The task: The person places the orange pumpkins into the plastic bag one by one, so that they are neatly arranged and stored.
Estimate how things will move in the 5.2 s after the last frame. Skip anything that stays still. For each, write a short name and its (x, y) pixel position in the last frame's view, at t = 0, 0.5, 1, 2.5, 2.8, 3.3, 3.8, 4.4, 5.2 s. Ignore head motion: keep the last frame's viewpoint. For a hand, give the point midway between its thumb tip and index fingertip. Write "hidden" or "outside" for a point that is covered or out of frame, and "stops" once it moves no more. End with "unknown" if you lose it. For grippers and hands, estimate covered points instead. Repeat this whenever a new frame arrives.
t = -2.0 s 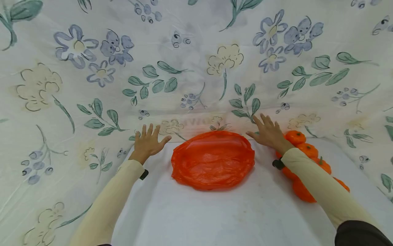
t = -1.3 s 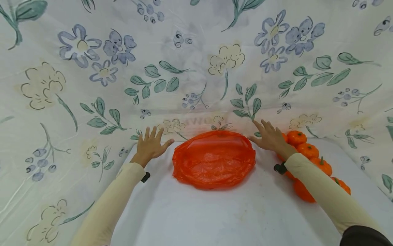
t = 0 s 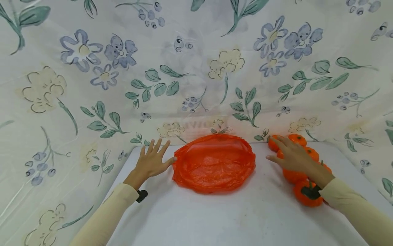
small orange pumpkin: (308, 194) (308, 194) (308, 194) (301, 192) (298, 192) (298, 190) (286, 185) (246, 160) (225, 150)
right hand: (258, 147) (263, 153) (279, 167) (290, 190) (287, 191) (285, 190) (275, 186) (234, 159) (213, 149)

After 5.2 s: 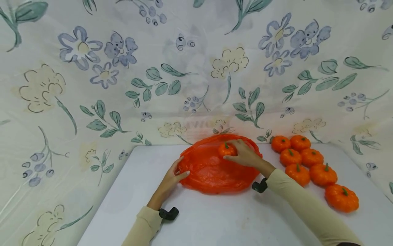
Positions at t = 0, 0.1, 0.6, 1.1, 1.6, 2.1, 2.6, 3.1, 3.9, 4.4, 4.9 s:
small orange pumpkin: (227, 151) (225, 152) (215, 152) (207, 153) (207, 153) (205, 152) (203, 151) (204, 152) (208, 154) stops
right hand: (215, 150) (212, 150) (203, 150) (195, 152) (195, 151) (195, 151) (194, 151) (199, 155) (204, 155) (212, 160) (238, 164)

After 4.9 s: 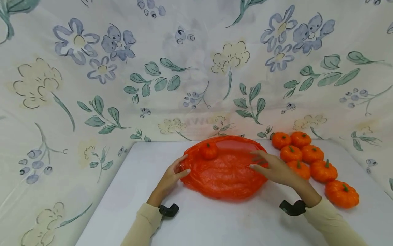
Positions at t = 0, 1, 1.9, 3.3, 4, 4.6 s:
small orange pumpkin: (342, 194) (342, 194) (341, 194) (338, 187) (302, 170) (264, 159)
right hand: (239, 161) (323, 170) (325, 189) (325, 182) (293, 166) (253, 157)

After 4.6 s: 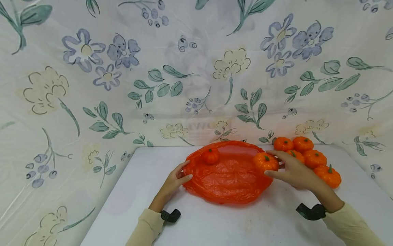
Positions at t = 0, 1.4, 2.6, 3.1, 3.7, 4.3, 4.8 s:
small orange pumpkin: (266, 163) (207, 165) (206, 170) stops
right hand: (254, 161) (197, 163) (195, 168) (194, 168) (194, 169) (201, 162) (215, 160)

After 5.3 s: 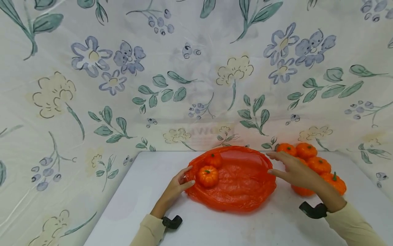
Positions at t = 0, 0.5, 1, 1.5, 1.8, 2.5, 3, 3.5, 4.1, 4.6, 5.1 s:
small orange pumpkin: (335, 183) (335, 183) (335, 183) (331, 184) (332, 185) (337, 186) (327, 172) (290, 167) (252, 161) (235, 162) (232, 163)
right hand: (255, 163) (294, 170) (317, 171) (320, 179) (319, 179) (323, 181) (316, 168) (278, 165) (240, 160) (223, 160) (219, 160)

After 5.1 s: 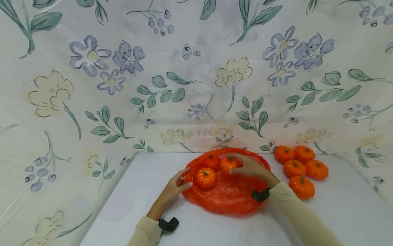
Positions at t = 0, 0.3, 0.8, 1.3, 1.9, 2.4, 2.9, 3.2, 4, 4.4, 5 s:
right hand: (218, 162) (218, 161) (219, 158) (219, 158) (220, 158) (222, 161) (236, 167) (249, 172) (292, 176) (289, 183) (289, 184)

